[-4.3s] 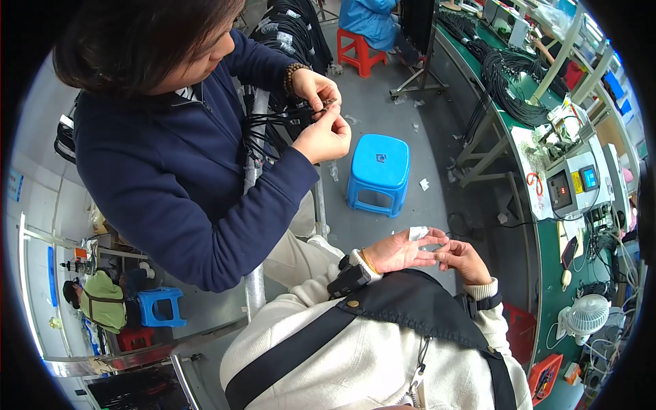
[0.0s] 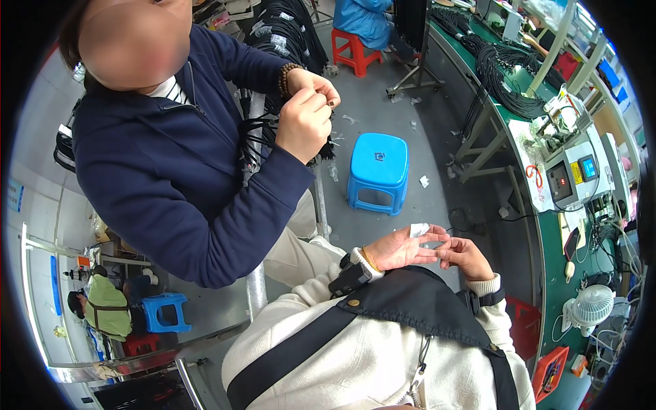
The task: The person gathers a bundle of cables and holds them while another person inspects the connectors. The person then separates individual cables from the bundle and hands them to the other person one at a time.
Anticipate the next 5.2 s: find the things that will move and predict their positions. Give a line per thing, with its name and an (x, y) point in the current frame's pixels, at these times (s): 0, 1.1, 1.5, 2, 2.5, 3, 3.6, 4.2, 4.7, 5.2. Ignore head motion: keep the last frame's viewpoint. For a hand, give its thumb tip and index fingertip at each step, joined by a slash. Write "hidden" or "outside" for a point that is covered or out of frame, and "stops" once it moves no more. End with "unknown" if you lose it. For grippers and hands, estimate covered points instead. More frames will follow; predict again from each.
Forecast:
bundle of black cables with metal connectors: hidden hidden (293, 96) (294, 101) (381, 97) (490, 105) (440, 67) (550, 84) (561, 130) (542, 125)
left hand: (421, 226)/(443, 232) (364, 151)/(368, 141) (323, 119)/(319, 115) (319, 110)/(306, 113) (359, 84)/(359, 84) (432, 116)/(417, 93) (427, 65)/(390, 33) (515, 84)/(508, 67) (525, 135)/(528, 115) (498, 100)/(497, 96)

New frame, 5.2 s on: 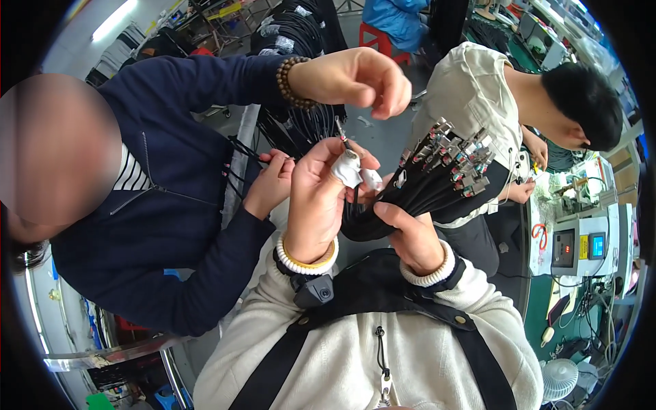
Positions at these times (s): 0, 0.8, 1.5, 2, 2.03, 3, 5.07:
bundle of black cables with metal connectors: (418, 191) (337, 126) (336, 150) (344, 158) (342, 158) (374, 146) (360, 135)
left hand: (352, 157)/(359, 150) (294, 116)/(310, 118) (301, 130)/(310, 123) (323, 168)/(314, 153) (323, 168)/(315, 154) (358, 164)/(354, 155) (327, 140)/(336, 117)
right hand: (381, 212)/(376, 194) (331, 175)/(330, 155) (329, 184)/(332, 169) (329, 176)/(334, 173) (328, 176)/(334, 172) (354, 169)/(350, 158) unknown

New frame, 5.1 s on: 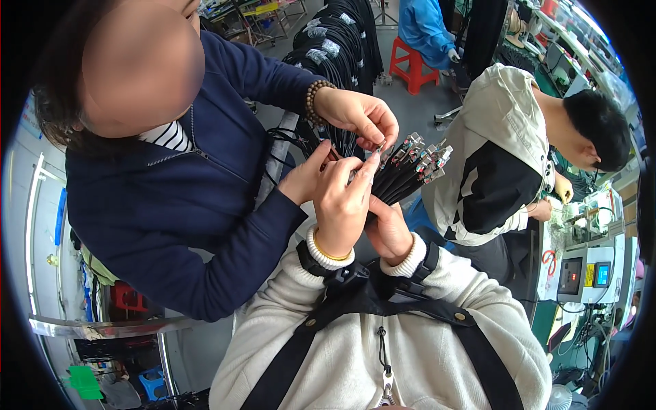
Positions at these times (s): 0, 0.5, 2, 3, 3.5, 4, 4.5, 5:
bundle of black cables with metal connectors: (396, 180) (392, 177) (401, 181) (408, 192) (401, 183) (402, 183) (404, 189) (402, 191)
left hand: (363, 176)/(375, 157) (360, 173)/(370, 151) (370, 174)/(381, 153) (378, 182)/(390, 161) (370, 175)/(379, 154) (374, 174)/(376, 152) (333, 163)/(327, 139) (346, 178)/(327, 148)

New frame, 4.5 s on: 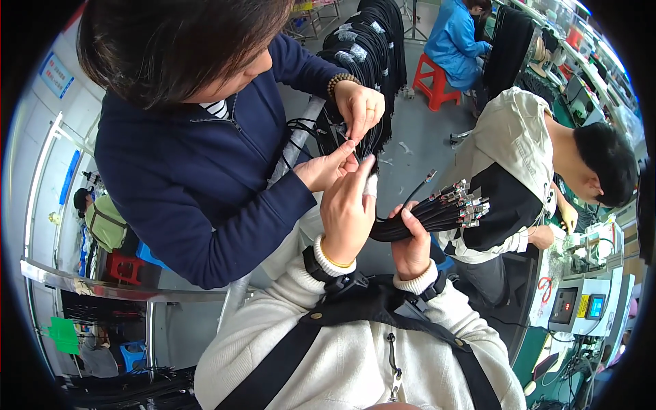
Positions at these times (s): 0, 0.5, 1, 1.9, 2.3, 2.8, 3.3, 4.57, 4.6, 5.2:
bundle of black cables with metal connectors: (433, 215) (430, 217) (430, 218) (428, 215) (431, 215) (431, 212) (434, 215) (451, 230) stops
left hand: (374, 182)/(373, 159) (381, 197)/(369, 166) (388, 199)/(377, 170) (390, 197)/(386, 169) (397, 202)/(400, 182) (404, 207)/(403, 198) (410, 199)/(413, 183) (428, 224)/(431, 220) (428, 225)/(431, 221) (435, 223)/(439, 216)
right hand: (406, 213)/(407, 206) (406, 213)/(407, 211) (407, 214)/(408, 211) (403, 215)/(407, 211) (405, 215)/(405, 209) (401, 215)/(404, 210) (408, 216)/(398, 205) (423, 225)/(417, 214) stops

